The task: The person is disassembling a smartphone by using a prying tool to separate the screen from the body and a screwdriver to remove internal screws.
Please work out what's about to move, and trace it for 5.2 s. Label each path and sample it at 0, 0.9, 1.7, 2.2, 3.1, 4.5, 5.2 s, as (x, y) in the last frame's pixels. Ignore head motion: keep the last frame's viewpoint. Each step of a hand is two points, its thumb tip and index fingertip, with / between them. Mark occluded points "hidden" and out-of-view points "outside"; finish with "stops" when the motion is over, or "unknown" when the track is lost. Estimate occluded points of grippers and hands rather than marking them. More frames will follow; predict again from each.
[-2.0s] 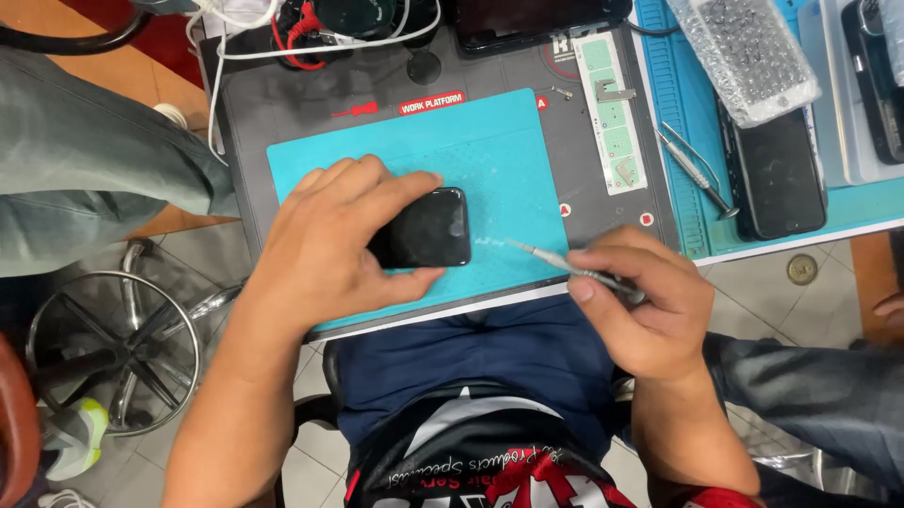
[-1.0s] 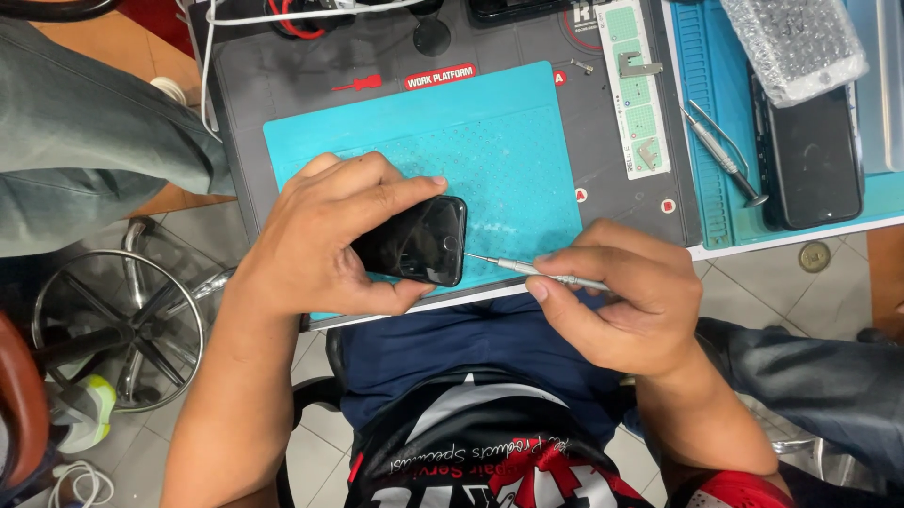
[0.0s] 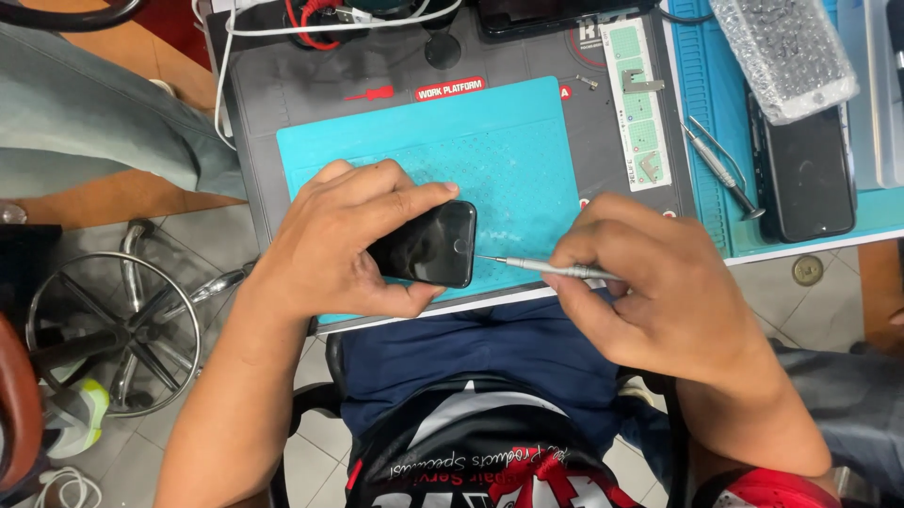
black smartphone: (420, 243) (419, 242) (437, 248) (444, 250) (438, 229) (424, 244) (429, 246)
silver precision screwdriver: (558, 268) (559, 263) (569, 242) (535, 252) (538, 94) (580, 255) (578, 255)
left hand: (437, 281)/(453, 193) (441, 284)/(451, 193) (455, 282)/(460, 196) (468, 285)/(466, 197) (455, 264)/(452, 176) (453, 285)/(454, 187) (455, 285)/(459, 192)
right hand: (556, 272)/(561, 270) (545, 281)/(549, 249) (576, 270)/(564, 248) (509, 263)/(518, 276) (543, 124)/(558, 135) (562, 260)/(576, 250) (570, 262)/(569, 259)

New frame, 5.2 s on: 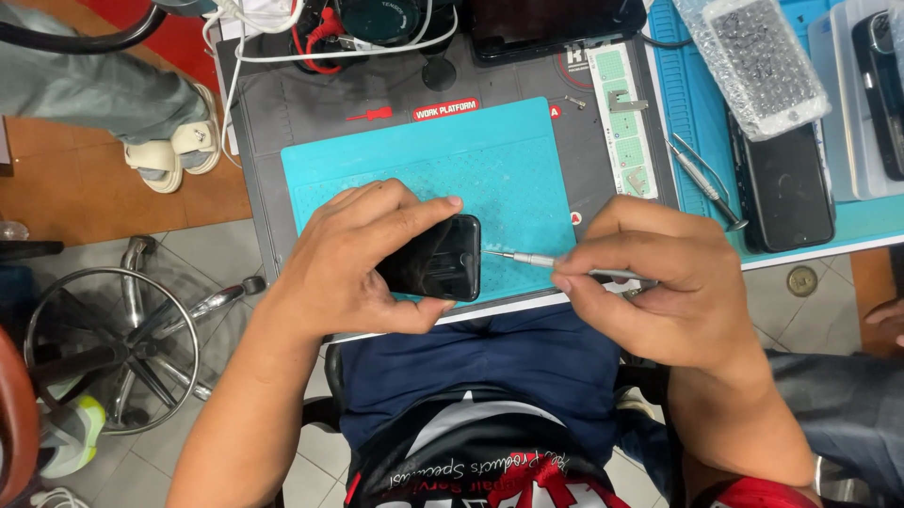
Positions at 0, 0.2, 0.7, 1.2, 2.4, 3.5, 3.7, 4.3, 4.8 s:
silver precision screwdriver: (568, 265) (572, 263) (544, 258) (546, 258) (561, 262) (570, 263) (569, 264) (587, 172) (556, 103)
right hand: (560, 272)/(560, 269) (558, 268)/(553, 252) (559, 248)/(607, 284) (556, 257)/(580, 274) (559, 264)/(572, 276) (552, 273)/(553, 255) (556, 271)/(551, 252) (569, 176)/(571, 159) (547, 103)/(545, 90)

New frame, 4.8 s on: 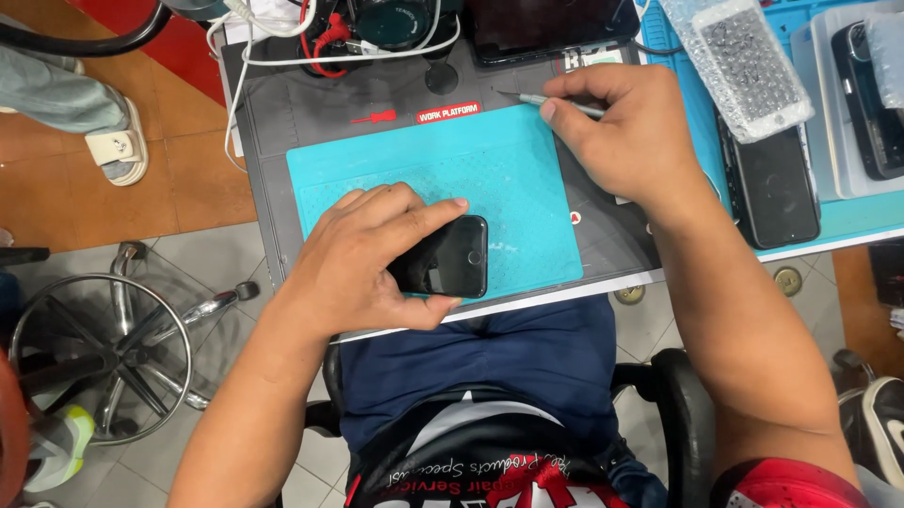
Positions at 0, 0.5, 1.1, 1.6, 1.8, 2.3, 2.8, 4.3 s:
black smartphone: (435, 257) (436, 258) (426, 258) (354, 279) (375, 264) (406, 254) (425, 231) (413, 225)
silver precision screwdriver: (558, 104) (538, 111) (666, 115) (712, 119) (681, 113) (685, 112) (678, 148) (678, 148)
flat metal prying tool: (705, 158) (705, 158) (705, 158) (705, 158) (705, 158) (715, 150) (724, 142) (484, 226)
left hand: (453, 301)/(460, 209) (456, 302)/(461, 209) (446, 301)/(447, 209) (387, 313)/(360, 226) (407, 304)/(389, 211) (442, 291)/(426, 195) (452, 280)/(415, 177) (452, 230)/(388, 151)
right hand: (549, 105)/(547, 93) (555, 119)/(503, 96) (652, 139)/(640, 107) (702, 138)/(710, 122) (675, 125)/(673, 125) (703, 143)/(693, 139) (770, 104)/(758, 116) (510, 237)/(520, 215)

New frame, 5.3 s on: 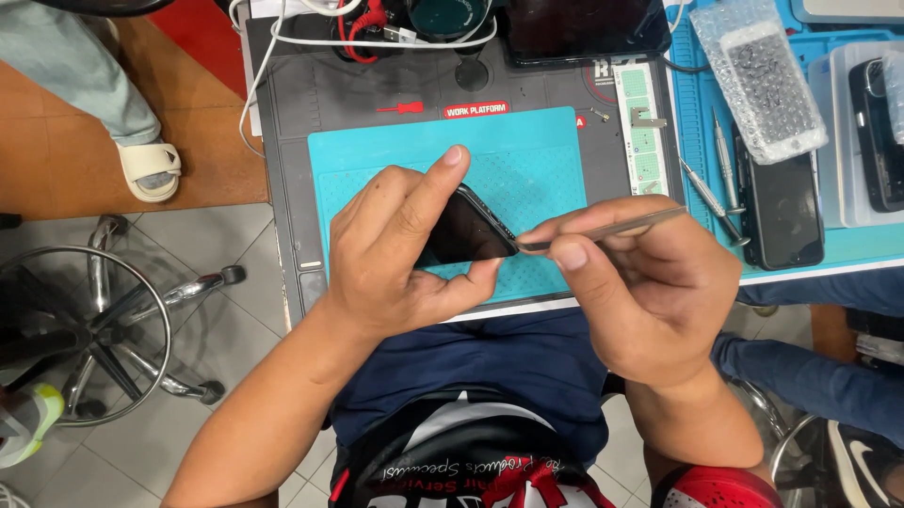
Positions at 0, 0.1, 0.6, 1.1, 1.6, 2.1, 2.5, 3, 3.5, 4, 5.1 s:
black smartphone: (462, 229) (462, 229) (459, 228) (475, 191) (485, 184) (481, 183) (484, 188) (483, 188) (469, 188) stops
flat metal prying tool: (605, 230) (605, 235) (615, 257) (635, 231) (635, 235) (608, 242) (535, 229) (534, 228) (527, 235) (517, 239) (512, 236)
left hand: (492, 238)/(455, 158) (493, 240)/(456, 159) (496, 241)/(450, 160) (519, 222)/(458, 117) (507, 210)/(516, 205) (507, 214)/(505, 204) (509, 218)/(499, 209) (506, 215)/(496, 212) (492, 220)/(489, 219) stops
right hand: (565, 245)/(568, 231) (564, 246)/(570, 233) (572, 257)/(581, 244) (574, 226)/(578, 213) (569, 232)/(578, 218) (548, 235)/(579, 236) (546, 239)/(525, 220) (543, 243)/(521, 225) (531, 249)/(516, 235) (525, 251)/(512, 240) (524, 251)/(505, 237)

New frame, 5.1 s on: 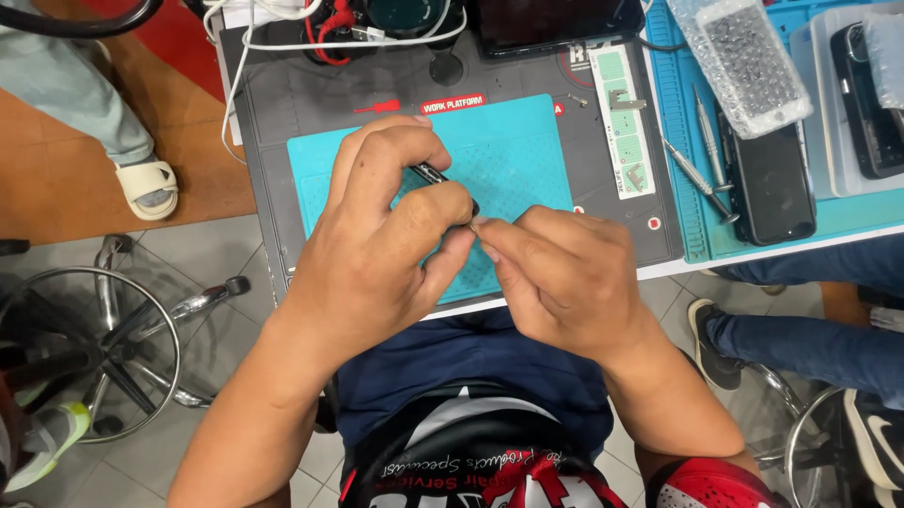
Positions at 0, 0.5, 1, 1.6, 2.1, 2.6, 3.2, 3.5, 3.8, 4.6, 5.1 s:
black smartphone: (435, 179) (438, 179) (438, 185) (435, 184) (435, 184) (436, 184) (437, 188) (438, 188) (442, 191) (436, 221) (456, 246)
flat metal prying tool: (475, 226) (469, 231) (483, 228) (472, 231) (469, 232) (476, 227) (467, 235) (465, 237) (466, 238) (499, 270) (498, 262)
left hand: (463, 211)/(456, 207) (462, 210)/(453, 203) (475, 217)/(454, 208) (468, 219)/(452, 207) (469, 216)/(453, 210) (471, 219)/(454, 205) (466, 209)/(450, 207) (472, 220)/(448, 212) (469, 231)/(451, 215) (449, 224)/(443, 199) (473, 284)/(472, 192)
right hand: (501, 241)/(482, 229) (496, 240)/(476, 236) (506, 243)/(494, 230) (501, 240)/(481, 233) (496, 240)/(475, 233) (506, 243)/(484, 229) (491, 240)/(473, 234) (486, 247)/(469, 238) (490, 251)/(470, 239) (517, 289)/(497, 274) (516, 278)/(496, 266)

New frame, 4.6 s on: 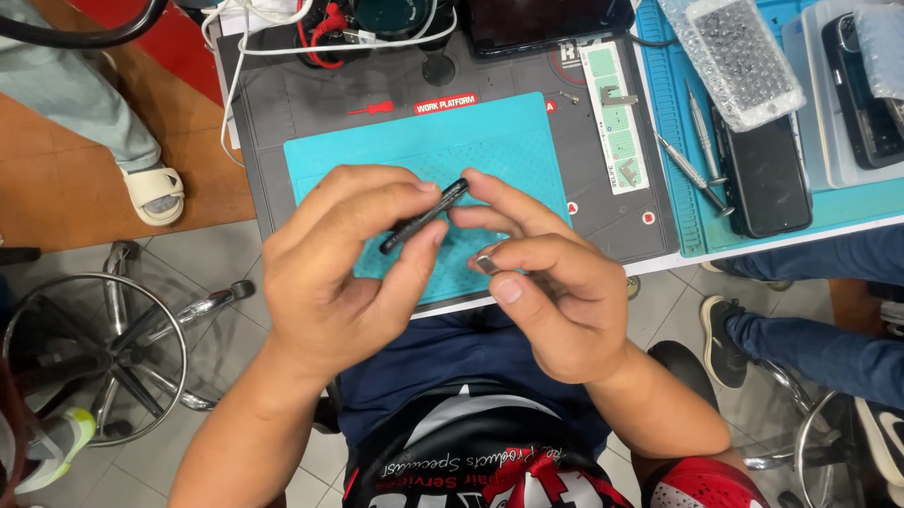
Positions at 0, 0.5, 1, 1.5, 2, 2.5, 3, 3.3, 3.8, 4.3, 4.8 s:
black smartphone: (424, 216) (444, 241) (449, 258) (474, 271) (470, 268) (456, 247) (461, 210) (468, 203) (465, 207) stops
flat metal prying tool: (487, 264) (485, 256) (486, 253) (499, 274) (499, 301) (488, 294) (494, 257) (499, 247) (492, 249) stops
left hand: (437, 219)/(429, 194) (462, 278)/(457, 186) (465, 279)/(461, 223) (483, 296)/(487, 238) (481, 272)/(480, 229) (483, 272)/(447, 195) (492, 249)/(466, 192) (498, 245)/(473, 180) (492, 248)/(469, 183) (494, 245)/(471, 182) (494, 240)/(470, 189)
right hand: (505, 282)/(485, 267) (503, 271)/(484, 260) (503, 270)/(490, 251) (515, 289)/(506, 273) (516, 317)/(492, 303) (510, 312)/(494, 290) (520, 267)/(498, 249) (529, 262)/(502, 241) (519, 259)/(498, 245) (520, 259)/(496, 249) (516, 260)/(493, 250)

